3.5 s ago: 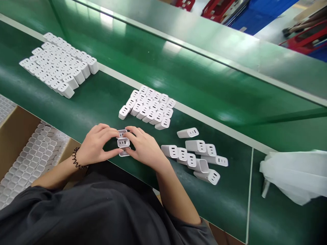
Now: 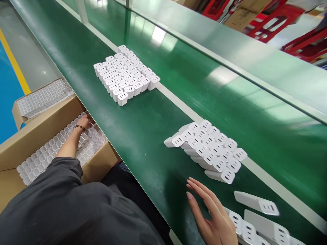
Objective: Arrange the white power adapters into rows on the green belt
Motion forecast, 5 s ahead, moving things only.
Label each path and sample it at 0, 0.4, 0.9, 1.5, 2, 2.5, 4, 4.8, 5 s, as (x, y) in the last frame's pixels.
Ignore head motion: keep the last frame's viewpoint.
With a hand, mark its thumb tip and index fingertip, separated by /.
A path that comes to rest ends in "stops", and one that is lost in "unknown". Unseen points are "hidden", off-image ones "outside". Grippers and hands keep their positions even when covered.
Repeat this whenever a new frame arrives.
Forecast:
row of three white power adapters: (247, 231) (247, 231) (247, 231) (247, 231) (247, 231) (247, 231) (151, 106) (160, 106) (160, 106)
left hand: (92, 124)/(92, 121) (91, 118)/(89, 115) unknown
right hand: (189, 195)/(186, 184) (187, 195)/(185, 183) (178, 186)/(174, 174) (193, 193)/(186, 180) (228, 216)/(257, 216) outside (242, 221)/(250, 214) (235, 208)/(239, 199) (212, 159)/(208, 143)

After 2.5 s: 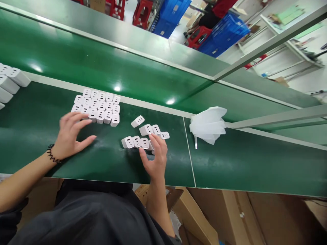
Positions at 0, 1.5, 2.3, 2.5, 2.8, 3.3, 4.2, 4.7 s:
row of three white power adapters: (136, 142) (39, 108) (49, 104) (48, 104) (24, 103) (4, 95) (21, 94) (25, 95)
left hand: (94, 135)/(93, 121) (45, 112)/(44, 99) (57, 108)/(50, 93) (58, 109)/(51, 92) outside outside (3, 97)/(13, 93) (8, 99)/(15, 92)
right hand: (141, 148)/(147, 136) (124, 143)/(120, 137) (116, 140)/(109, 134) (77, 123)/(63, 115) (36, 112)/(24, 87) (16, 100)/(20, 88) (24, 101)/(29, 91) (30, 102)/(28, 84)

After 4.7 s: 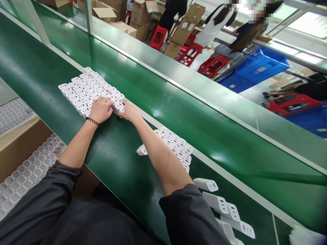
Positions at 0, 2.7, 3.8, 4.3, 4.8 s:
bunch of three white power adapters: (218, 201) (215, 186) (221, 174) (124, 120) (124, 124)
left hand: (110, 108)/(115, 104) (186, 227)/outside (143, 138)/(146, 136) (118, 109)/(121, 108) (119, 114)/(117, 116)
right hand: (118, 114)/(123, 101) (208, 194)/(218, 171) (215, 168)/(215, 168) (119, 121)/(123, 118) (124, 130)/(125, 122)

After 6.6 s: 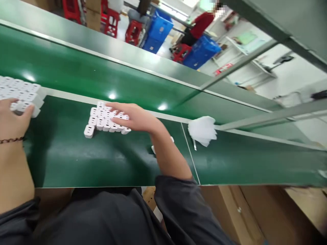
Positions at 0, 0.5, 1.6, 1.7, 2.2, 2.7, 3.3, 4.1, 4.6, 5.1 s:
white power adapter: (169, 141) (169, 141) (169, 141) (169, 141) (169, 141) (165, 149) (157, 154) (154, 155) (148, 145) (37, 120)
white power adapter: (161, 150) (161, 150) (173, 158) (173, 157) (159, 154) (154, 152) (149, 151) (151, 153) (141, 144) (31, 123)
white power adapter: (170, 155) (172, 155) (162, 155) (160, 154) (153, 151) (150, 151) (145, 152) (147, 151) (134, 143) (26, 126)
right hand: (114, 118)/(106, 105) (168, 159)/(169, 146) (168, 162)/(175, 154) (168, 162)/(175, 155) (159, 160)/(164, 148) (168, 153)/(165, 145) (158, 158)/(161, 148) (146, 159)/(151, 140) (135, 149)/(133, 133) (26, 131)/(23, 117)

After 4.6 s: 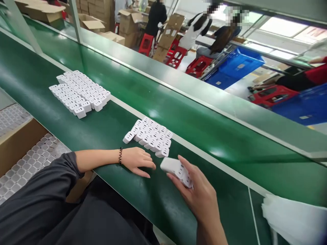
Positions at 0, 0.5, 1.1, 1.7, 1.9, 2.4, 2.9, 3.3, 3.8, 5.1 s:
white power adapter: (186, 178) (99, 111) (100, 113) (100, 115) (100, 115) (94, 111) hidden hidden hidden hidden
white power adapter: (179, 172) (96, 111) (95, 115) (95, 113) (94, 113) (91, 109) hidden hidden hidden hidden
white power adapter: (171, 166) (93, 112) (91, 113) (90, 111) (89, 110) hidden hidden hidden hidden hidden
white power adapter: (129, 137) (129, 137) (129, 137) (129, 137) (129, 137) (129, 137) (129, 137) (129, 137) (129, 137) (139, 157)
white power adapter: (163, 152) (163, 152) (163, 152) (163, 152) (163, 152) (163, 152) (163, 152) (163, 152) (166, 152) (180, 171)
white power adapter: hidden hidden hidden hidden hidden hidden hidden hidden (160, 146) (172, 161)
white power adapter: hidden hidden hidden hidden hidden hidden hidden hidden (148, 139) (157, 153)
white power adapter: hidden hidden hidden hidden hidden hidden hidden hidden (143, 135) (151, 147)
right hand: (169, 173)/(174, 156) (92, 115)/(94, 106) (93, 117)/(93, 108) (94, 118)/(96, 107) (96, 118)/(97, 107) (92, 114)/(92, 105) (117, 113)/(110, 102) (170, 150)/(172, 141) (162, 157)/(168, 147) (171, 167)/(169, 159)

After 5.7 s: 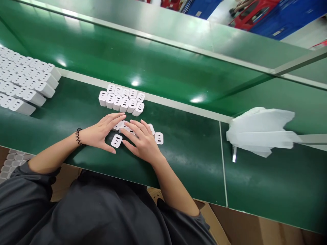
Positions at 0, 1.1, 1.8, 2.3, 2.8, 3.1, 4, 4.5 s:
white power adapter: (117, 141) (117, 141) (120, 133) (118, 130) (115, 133) stops
white power adapter: (150, 129) hidden (143, 132) (142, 132) (142, 132) (142, 132) (150, 130) (146, 136)
white power adapter: (128, 127) (124, 127) (125, 133) (127, 137) stops
white power adapter: (118, 125) (109, 134) (112, 131) (110, 130) hidden hidden hidden hidden
left hand: (116, 153)/(126, 116) (115, 147)/(119, 127) (119, 145)/(123, 124) (119, 136)/(120, 125) (119, 141)/(123, 128) (122, 141)/(126, 126) stops
right hand: (124, 140)/(120, 131) (126, 137)/(126, 126) (131, 139)/(134, 123) (128, 141)/(126, 127) (136, 137)/(127, 125) (142, 137)/(141, 122) (152, 135)/(147, 119) (150, 141)/(141, 129)

